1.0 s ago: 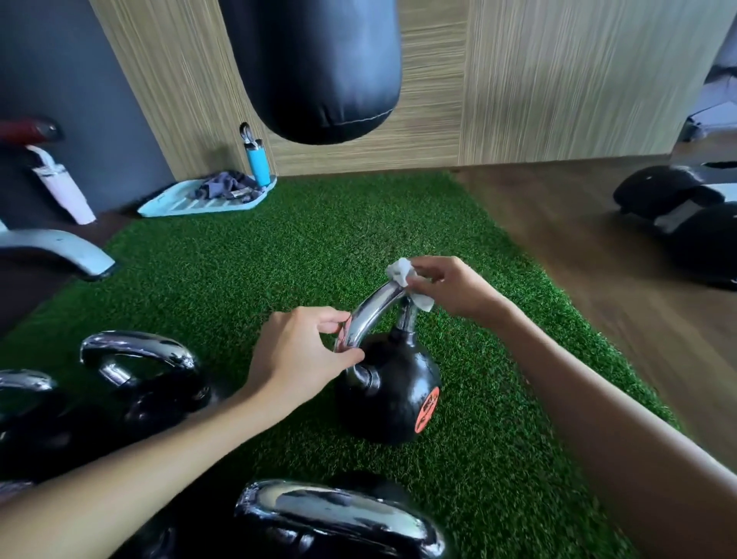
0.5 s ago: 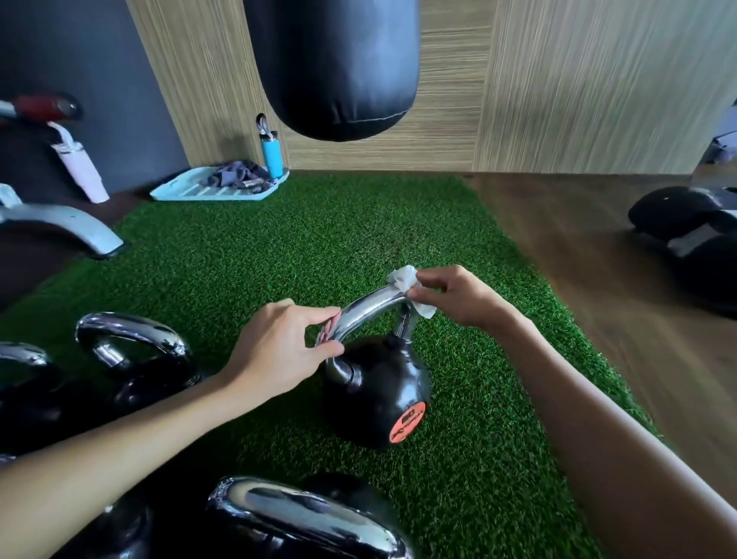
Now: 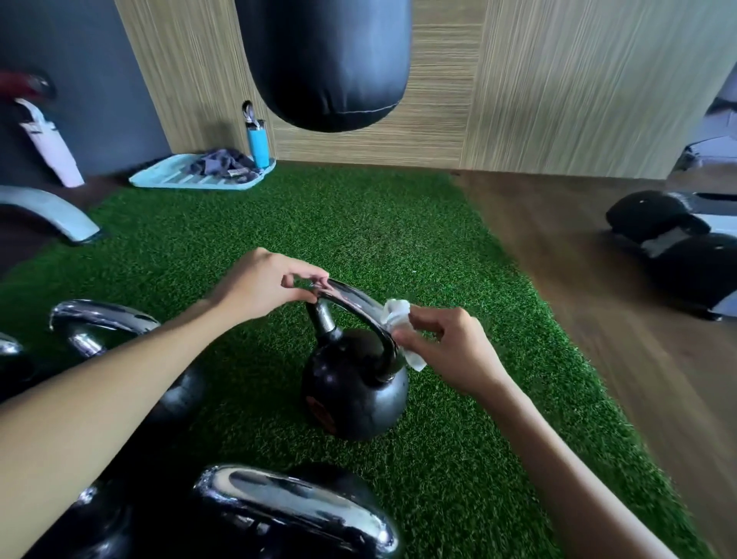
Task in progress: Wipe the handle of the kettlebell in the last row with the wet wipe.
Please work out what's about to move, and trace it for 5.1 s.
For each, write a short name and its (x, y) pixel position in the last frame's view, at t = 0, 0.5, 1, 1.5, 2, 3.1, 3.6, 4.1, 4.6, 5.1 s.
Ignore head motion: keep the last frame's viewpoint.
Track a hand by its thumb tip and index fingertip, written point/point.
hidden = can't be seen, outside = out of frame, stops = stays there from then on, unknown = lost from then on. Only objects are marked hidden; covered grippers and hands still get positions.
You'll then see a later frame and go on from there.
black kettlebell with chrome handle and orange label: (355, 367) (359, 365) (359, 367) (365, 369) (377, 362) (378, 364) (378, 369) (373, 366) (370, 363) (361, 363)
white wet wipe: (401, 326) (411, 339) (397, 347) (395, 324) (364, 301) (361, 296) (374, 317) (373, 358) (366, 376) (325, 369)
left hand: (313, 297)/(323, 268) (352, 294)/(324, 277) (345, 305)/(333, 281) (358, 313)/(342, 277) (367, 316)/(351, 276) (365, 333)/(354, 279) (361, 337)/(353, 281) (362, 332)/(351, 277) (364, 358)/(349, 275) (309, 368)/(362, 283)
right hand: (396, 329)/(389, 322) (403, 342)/(407, 350) (390, 358)/(389, 359) (385, 327)/(388, 331) (358, 305)/(372, 315) (356, 290)/(359, 278) (370, 313)/(368, 304) (374, 369)/(372, 354) (365, 380)/(363, 365) (326, 360)/(325, 357)

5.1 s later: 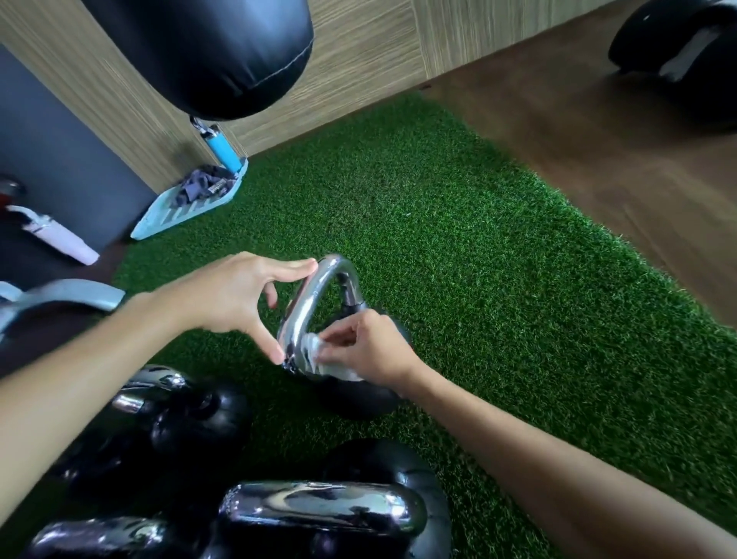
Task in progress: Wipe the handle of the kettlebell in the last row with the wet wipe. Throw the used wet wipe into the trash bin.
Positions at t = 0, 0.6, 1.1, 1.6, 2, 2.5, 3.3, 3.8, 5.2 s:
black kettlebell with chrome handle and orange label: (344, 343) (345, 352) (342, 350) (340, 351) (338, 352) (338, 355) (343, 353) (322, 365) hidden
white wet wipe: (320, 358) (333, 365) (318, 356) (320, 322) (341, 294) (361, 294) (346, 255) (362, 284) hidden
left hand: (287, 371)/(322, 262) (284, 369)/(315, 260) (285, 367)/(317, 256) (284, 360)/(323, 258) (287, 367)/(317, 251) (286, 366)/(315, 251) (304, 335)/(288, 326) (267, 330)/(266, 298) unknown
right hand: (316, 349)/(317, 347) (335, 361)/(311, 347) (314, 350)/(312, 347) (321, 306)/(323, 303) (341, 282)/(348, 298) (358, 295)/(364, 294) (351, 256)/(329, 253) (357, 282)/(338, 273) unknown

